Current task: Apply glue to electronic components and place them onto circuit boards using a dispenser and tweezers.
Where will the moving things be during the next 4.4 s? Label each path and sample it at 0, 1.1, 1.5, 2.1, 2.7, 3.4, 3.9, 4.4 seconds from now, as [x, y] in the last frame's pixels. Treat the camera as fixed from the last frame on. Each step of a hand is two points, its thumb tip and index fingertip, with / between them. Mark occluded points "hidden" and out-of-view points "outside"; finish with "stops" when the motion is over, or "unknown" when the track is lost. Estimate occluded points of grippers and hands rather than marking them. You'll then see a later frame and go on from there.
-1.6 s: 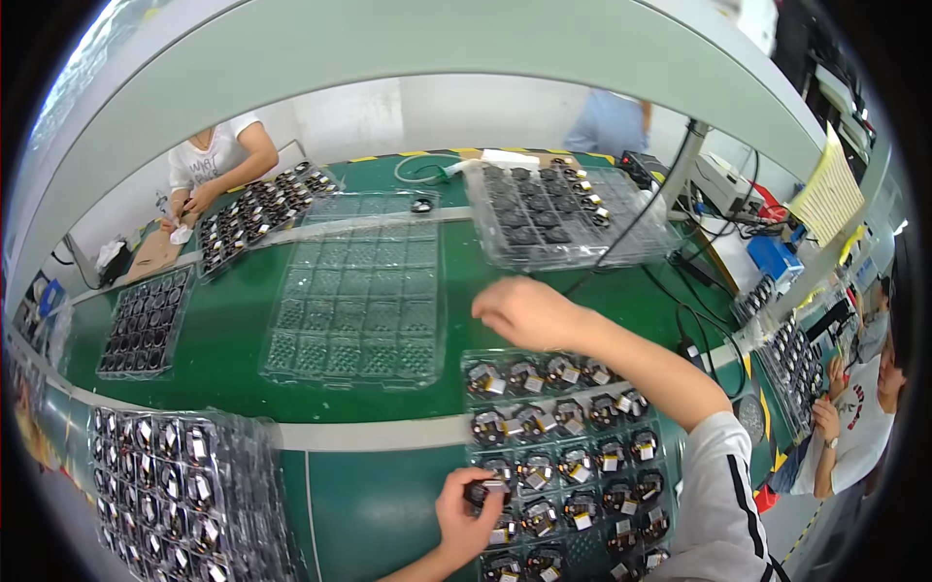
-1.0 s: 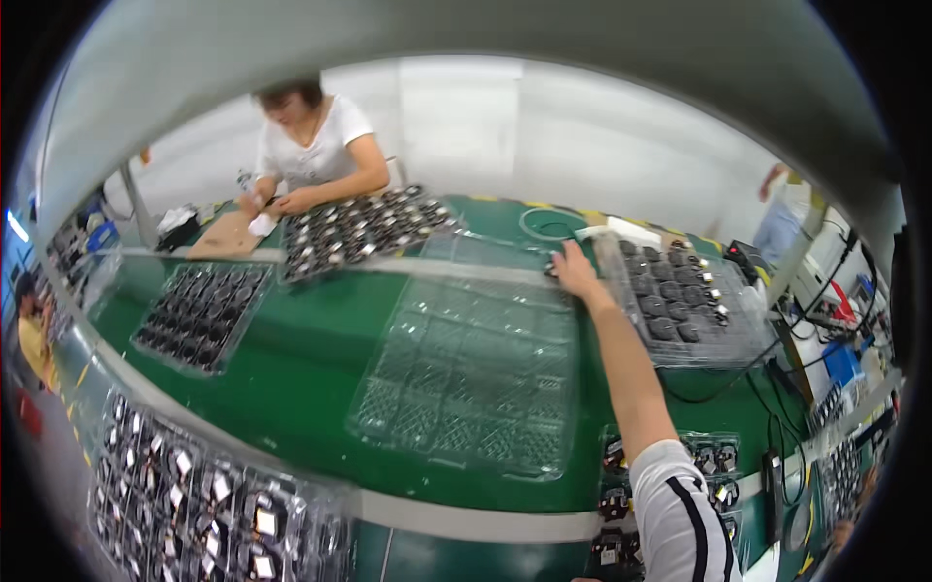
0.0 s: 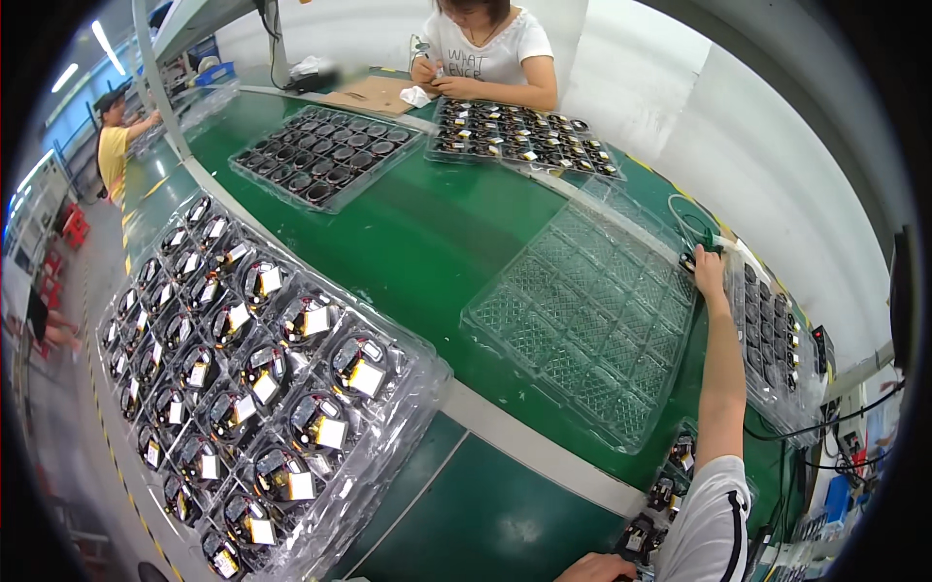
round black electronic module with silver battery: hidden hidden hidden hidden outside outside [609, 563] hidden
glue dispenser syringe with green cap and hose: [721, 242] [721, 242] [721, 242] [707, 239] [689, 237] [682, 233] [764, 276] [766, 319]
left hand: outside/[631, 577] outside outside outside outside outside [624, 559]/[631, 543] unknown
right hand: [692, 249]/[696, 257] [697, 245]/[697, 239] [686, 242]/[694, 235] [713, 244]/[713, 222] [706, 225]/[702, 208] [694, 244]/[694, 240] [766, 264]/[753, 259] [770, 301]/[759, 295]

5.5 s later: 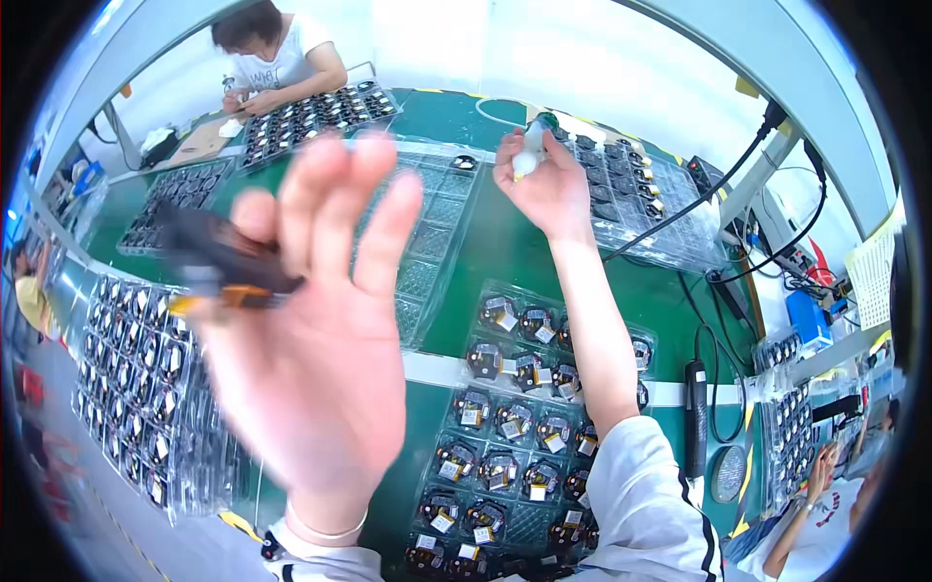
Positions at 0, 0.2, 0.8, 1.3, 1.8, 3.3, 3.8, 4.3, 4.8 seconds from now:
round black electronic module with silver battery: [226, 262] [404, 221] [448, 221] [440, 239] [456, 244] [458, 242] [455, 241] [450, 241] [459, 242]
glue dispenser syringe with green cap and hose: [532, 147] [529, 145] [506, 159] [490, 163] [615, 35] [516, 209] stops
left hand: [208, 234]/[281, 161] [391, 213]/[407, 209] [458, 230]/[442, 201] [448, 240]/[440, 223] [448, 246]/[444, 228] [476, 256]/[448, 225] [474, 250]/[442, 223] [469, 247]/[449, 220] [476, 252]/[448, 222]
right hand: [550, 134]/[529, 134] [550, 128]/[521, 131] [512, 150]/[499, 143] [483, 154]/[473, 153] [586, 29]/[591, 31] [517, 207]/[505, 198] stops

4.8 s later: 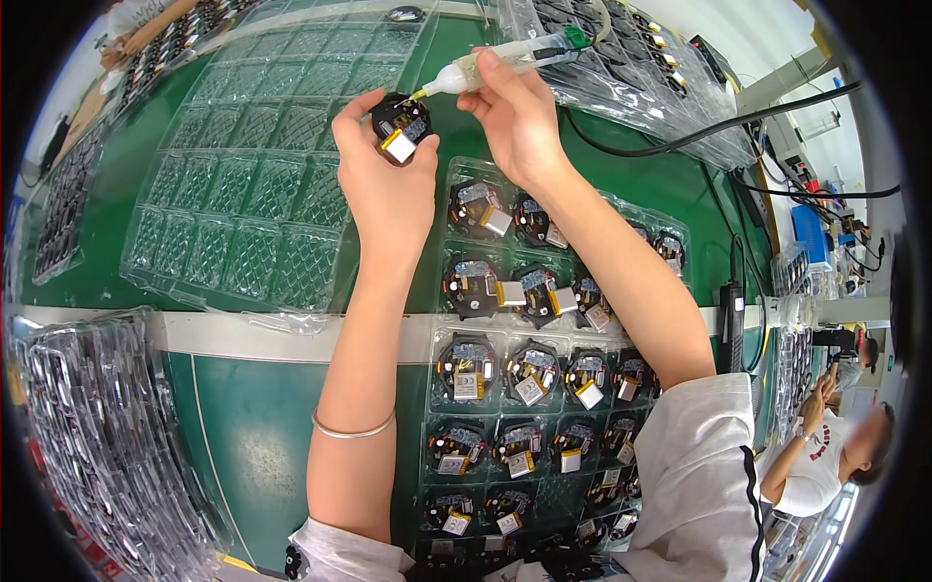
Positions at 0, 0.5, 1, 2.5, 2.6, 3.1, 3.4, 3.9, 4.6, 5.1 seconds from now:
right hand: [492, 55]/[470, 50] [477, 57]/[462, 55] stops

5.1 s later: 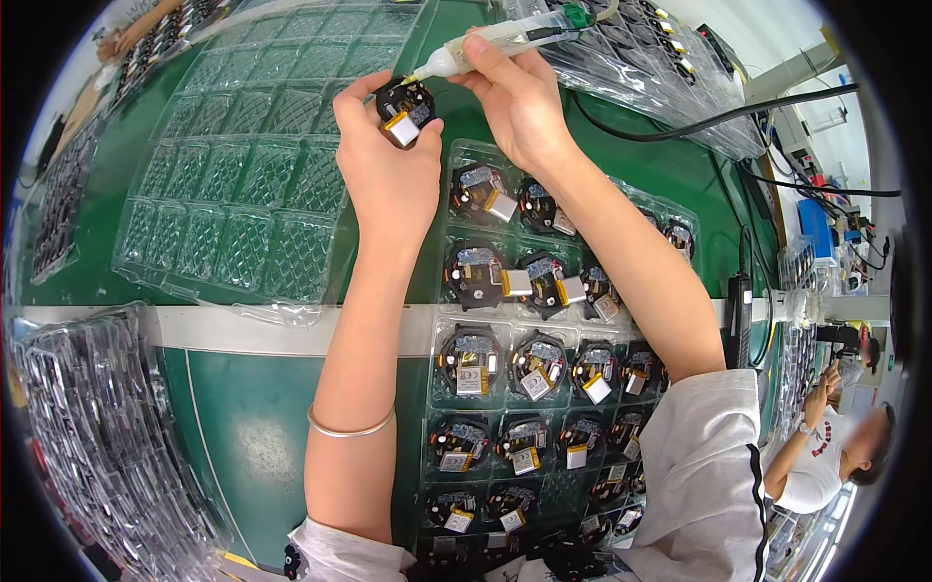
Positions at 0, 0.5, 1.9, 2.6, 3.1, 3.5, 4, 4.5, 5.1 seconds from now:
glue dispenser syringe with green cap and hose: [497, 41] [500, 41] [499, 42] [500, 43] [501, 42] [501, 42] [501, 41] [501, 43] [519, 42]

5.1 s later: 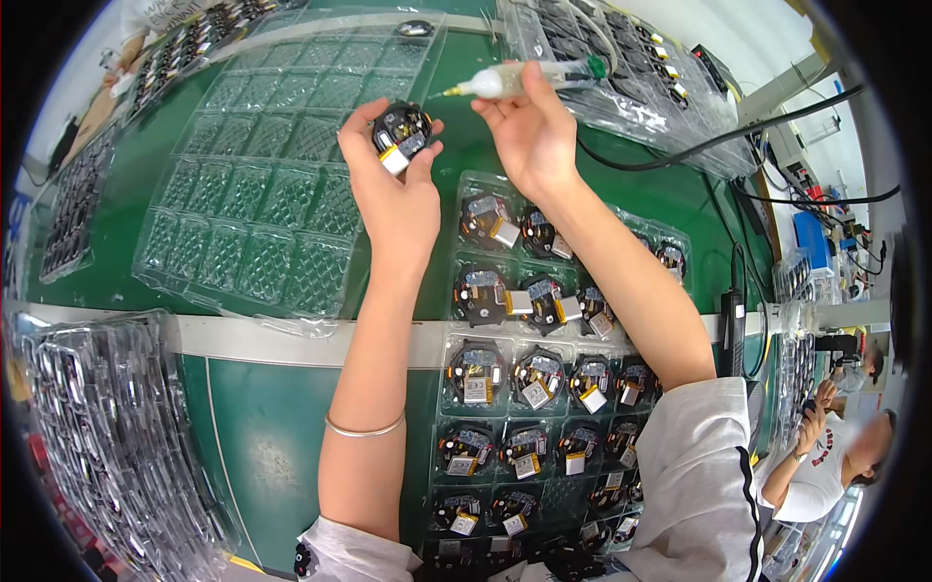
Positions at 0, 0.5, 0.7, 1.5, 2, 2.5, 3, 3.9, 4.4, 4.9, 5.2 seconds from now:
round black electronic module with silver battery: [402, 134] [412, 139] [415, 139] [416, 140] [416, 143] [415, 141] [414, 140] [416, 146] [422, 154] [427, 162] [434, 159]
glue dispenser syringe with green cap and hose: [521, 79] [507, 83] [506, 83] [500, 81] [502, 83] [502, 79] [503, 80] outside outside outside outside
left hand: [425, 150]/[384, 103] [435, 155]/[397, 112] [439, 156]/[402, 112] stops
right hand: [537, 67]/[503, 65] [498, 77]/[484, 72] [491, 77]/[482, 73] [483, 78]/[475, 74] [482, 79]/[477, 75] [479, 78]/[474, 74] [482, 79]/[476, 74] outside outside outside outside

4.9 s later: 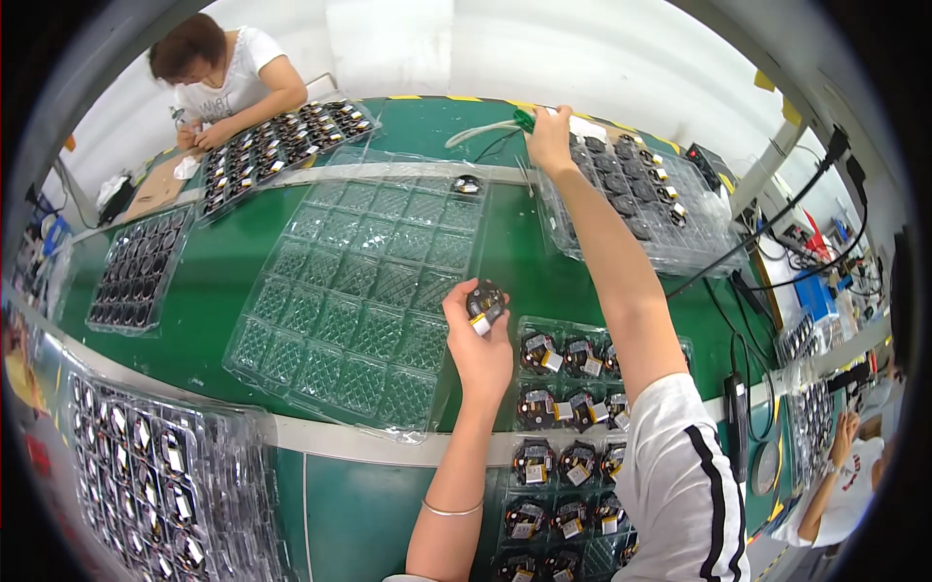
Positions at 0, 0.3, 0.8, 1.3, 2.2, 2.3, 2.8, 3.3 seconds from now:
round black electronic module with silver battery: [485, 304] [490, 303] [490, 304] [489, 306] [477, 292] [470, 295] [469, 434] [458, 420]
glue dispenser syringe with green cap and hose: [534, 122] [552, 115] [549, 115] [536, 118] hidden hidden hidden hidden
left hand: [499, 316]/[474, 283] [505, 316]/[478, 283] [506, 316]/[480, 283] [503, 320]/[479, 287] [494, 298]/[464, 270] [490, 304]/[456, 276] [491, 439]/[458, 407] [478, 429]/[439, 396]
right hand: [535, 129]/[537, 112] [530, 123]/[549, 110] [535, 114]/[543, 106] [527, 121]/[531, 125] [507, 260]/[507, 249] [526, 303]/[521, 279] unknown

